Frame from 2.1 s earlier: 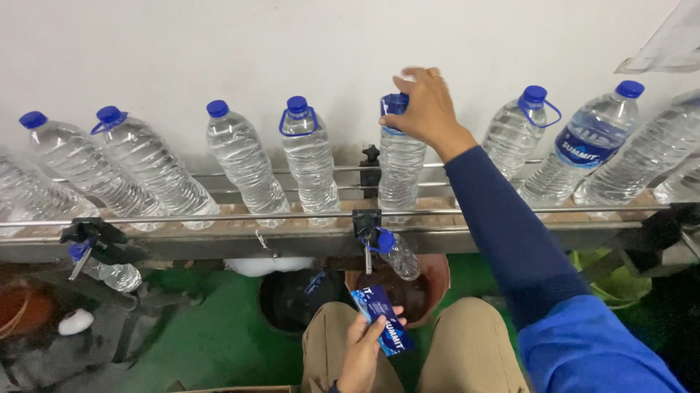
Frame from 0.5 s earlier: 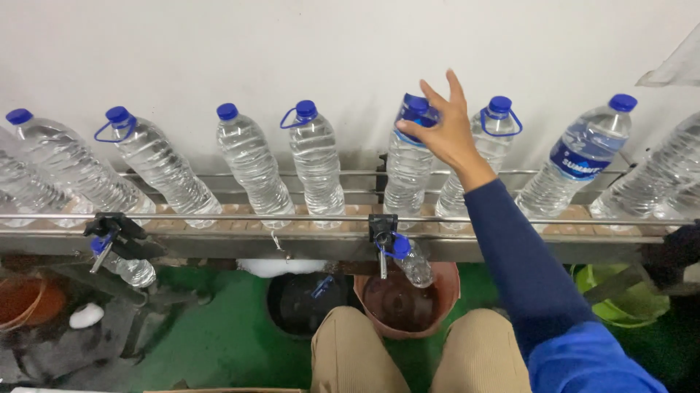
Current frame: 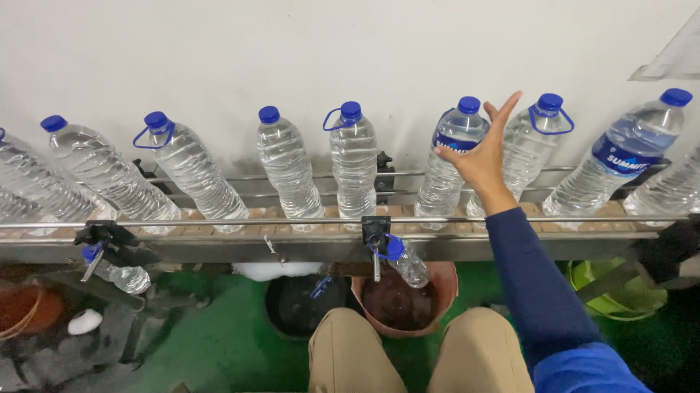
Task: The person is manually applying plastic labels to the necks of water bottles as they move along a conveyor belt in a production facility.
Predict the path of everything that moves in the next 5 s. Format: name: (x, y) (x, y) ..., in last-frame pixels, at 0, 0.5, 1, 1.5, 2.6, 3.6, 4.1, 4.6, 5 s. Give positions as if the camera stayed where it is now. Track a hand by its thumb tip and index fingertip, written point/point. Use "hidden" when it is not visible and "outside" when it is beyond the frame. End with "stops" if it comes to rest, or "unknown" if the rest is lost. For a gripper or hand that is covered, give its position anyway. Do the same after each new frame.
stack of blue labels: hidden hidden (372, 310) (374, 284) (414, 324) (377, 312) (427, 342) (423, 337) (421, 339)
blue Summit sleeve label: (457, 139) (501, 149) (553, 152) (553, 152) (553, 152) hidden hidden hidden hidden
blue Summit sleeve label: hidden hidden (378, 299) (438, 269) (586, 114) outside stops
blue Summit sleeve label: hidden hidden hidden hidden hidden (468, 303) (513, 91) (548, 107) (601, 122)
right hand: (430, 152)/(520, 95) (466, 183)/(548, 131) (380, 321)/(382, 293) (424, 270)/(420, 269) (521, 137)/(617, 87) (439, 313)/(433, 302) (477, 102)/(494, 88) (544, 93)/(582, 54) (559, 140)/(632, 100)

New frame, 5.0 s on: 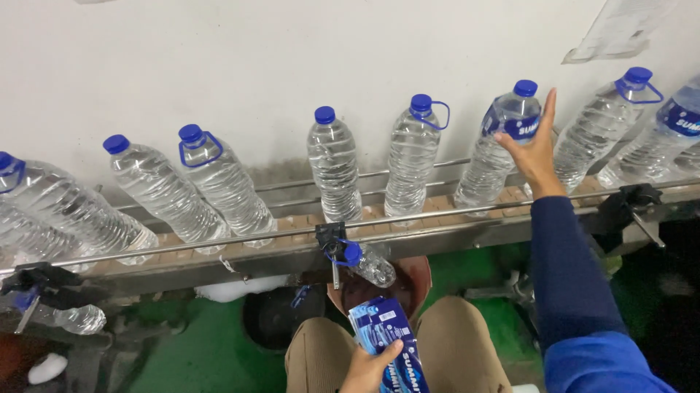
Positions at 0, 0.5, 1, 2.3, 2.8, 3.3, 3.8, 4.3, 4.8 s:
stack of blue labels: (388, 344) (363, 330) (390, 339) (331, 328) (389, 342) (383, 339) (372, 332) (369, 330) (382, 349)
blue Summit sleeve label: (512, 121) (576, 127) (576, 127) hidden hidden hidden hidden hidden hidden
blue Summit sleeve label: hidden (382, 308) (484, 94) (552, 141) (552, 141) (552, 141) (552, 141) hidden hidden
blue Summit sleeve label: hidden hidden hidden (370, 318) (417, 104) (470, 115) (534, 135) stops
blue Summit sleeve label: hidden hidden hidden hidden hidden hidden hidden (360, 232) (464, 113)
left hand: (399, 340)/(391, 330) (381, 319)/(364, 301) (389, 330)/(406, 320) (353, 314)/(337, 306) (397, 338)/(405, 326) (391, 330)/(380, 328) (387, 325)/(367, 310) (367, 317)/(377, 305) (395, 345)/(393, 339)
right hand: (493, 136)/(553, 93) (382, 331)/(379, 291) (448, 115)/(454, 112) (388, 324)/(388, 323) (413, 112)/(433, 77) (468, 129)/(512, 75) (455, 195)/(528, 158) (402, 221)/(395, 221) (460, 102)/(469, 80)

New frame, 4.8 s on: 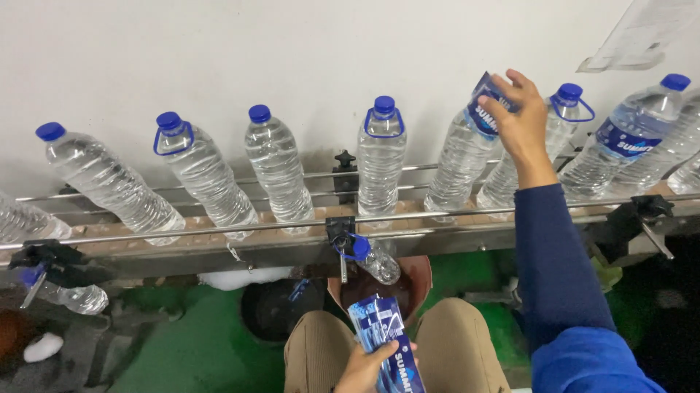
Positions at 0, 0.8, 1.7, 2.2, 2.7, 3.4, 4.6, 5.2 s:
stack of blue labels: (386, 342) (382, 335) (350, 320) (389, 336) (380, 337) (386, 334) (363, 331) (347, 346)
blue Summit sleeve label: (491, 106) (573, 117) (699, 122) (699, 122) (699, 122) hidden hidden hidden
blue Summit sleeve label: hidden hidden (388, 305) (488, 100) (537, 140) (598, 137) hidden hidden
blue Summit sleeve label: hidden hidden hidden hidden hidden (429, 215) (550, 159) (550, 159)
left hand: (399, 338)/(396, 332) (403, 335)/(397, 335) (367, 312)/(363, 306) (399, 334)/(406, 323) (396, 327)/(383, 318) (382, 315)/(399, 308) (379, 321)/(365, 311) (339, 330)/(356, 316)
right hand: (477, 98)/(488, 76) (527, 124)/(634, 100) (408, 294)/(414, 300) (472, 104)/(498, 69) (499, 147)/(590, 125) (432, 196)/(432, 204) (393, 292)/(398, 245) (334, 136)/(344, 139)

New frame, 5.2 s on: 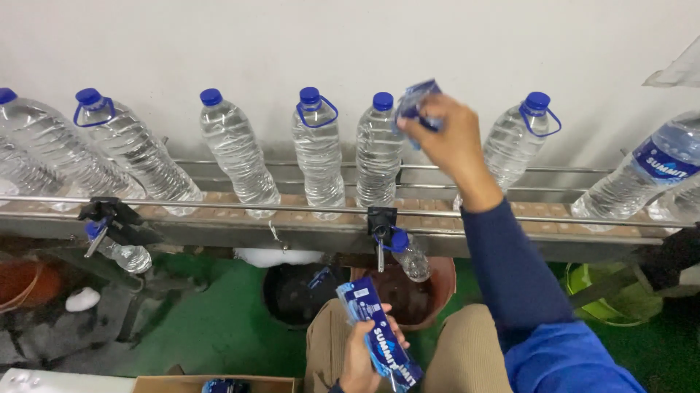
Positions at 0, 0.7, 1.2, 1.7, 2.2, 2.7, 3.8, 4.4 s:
stack of blue labels: (378, 333) (387, 325) (352, 314) (379, 322) (394, 329) (393, 329) (382, 331) (368, 320)
blue Summit sleeve label: (418, 108) (446, 142) (582, 150) (582, 150) (582, 150) (582, 150) hidden hidden
blue Summit sleeve label: hidden hidden (363, 293) (413, 186) (451, 116) (495, 150) (588, 152) (588, 152)
blue Summit sleeve label: hidden hidden hidden hidden hidden hidden (376, 116) (524, 186)
left hand: (374, 316)/(389, 306) (399, 319)/(386, 309) (375, 304)/(355, 294) (376, 305)/(392, 299) (402, 323)/(394, 322) (406, 319)/(389, 307) (391, 323)/(388, 319) (379, 310)/(362, 300)
right hand: (397, 126)/(406, 130) (425, 155)/(498, 109) (374, 315)/(380, 310) (413, 175)/(412, 179) (442, 116)/(483, 69) (461, 172)/(546, 135) (372, 118)/(411, 60) (402, 211)/(452, 173)

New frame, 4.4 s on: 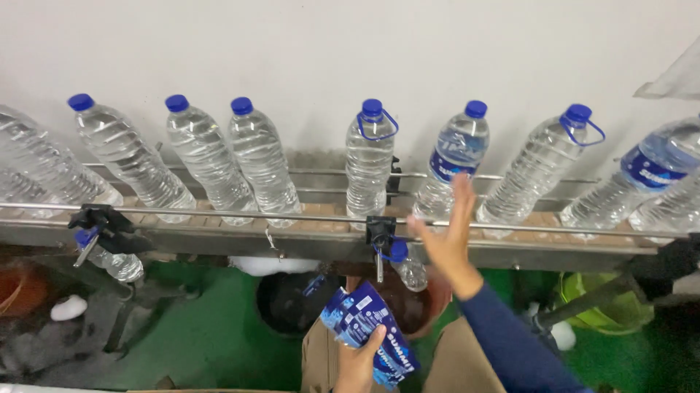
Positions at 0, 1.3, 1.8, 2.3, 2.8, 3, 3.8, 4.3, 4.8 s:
stack of blue labels: (369, 331) hidden hidden (373, 375) (390, 354) (363, 338) (412, 355) (416, 352) (406, 336)
blue Summit sleeve label: hidden (371, 128) (426, 158) (559, 169) stops
blue Summit sleeve label: hidden hidden hidden hidden (443, 327) (439, 341) (549, 162) (569, 132) outside
right hand: (404, 221)/(455, 184) (368, 130)/(381, 88) (406, 174)/(483, 124) (458, 309)/(440, 265) (428, 346)/(426, 335) (426, 338)/(432, 342) (533, 152)/(526, 162) (531, 138)/(596, 92) (510, 210)/(611, 182)

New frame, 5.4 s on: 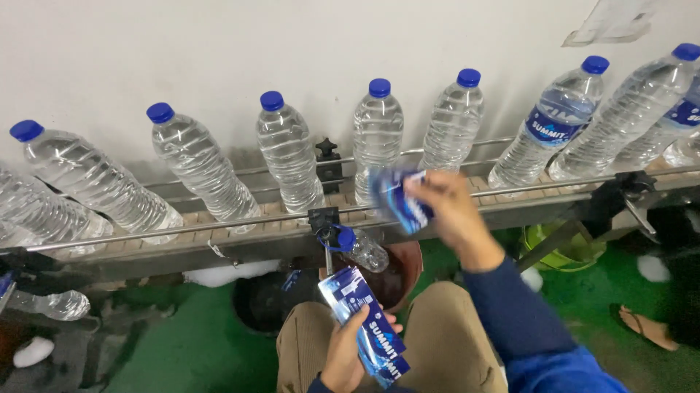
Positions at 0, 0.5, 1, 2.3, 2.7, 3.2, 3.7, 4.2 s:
stack of blue labels: (364, 325) (372, 335) (374, 331) (348, 323) (381, 318) (397, 329) (377, 324) (342, 312)
blue Summit sleeve label: (400, 199) (452, 87) (484, 108) outside stops
blue Summit sleeve label: hidden hidden hidden (379, 325) (416, 278) (537, 80) (573, 110) (638, 101)
left hand: (365, 305)/(380, 309) (384, 337)/(392, 327) (387, 324)/(374, 313) (375, 313)/(357, 308) (389, 304)/(392, 307) (409, 330)/(406, 321) (395, 320)/(372, 311) (367, 310)/(348, 300)
right hand: (409, 187)/(405, 189) (453, 80)/(457, 70) (455, 118)/(541, 65) (386, 335)/(378, 298) (436, 257)/(437, 259) (520, 69)/(557, 36) (540, 121)/(639, 94) (388, 323)/(384, 310)

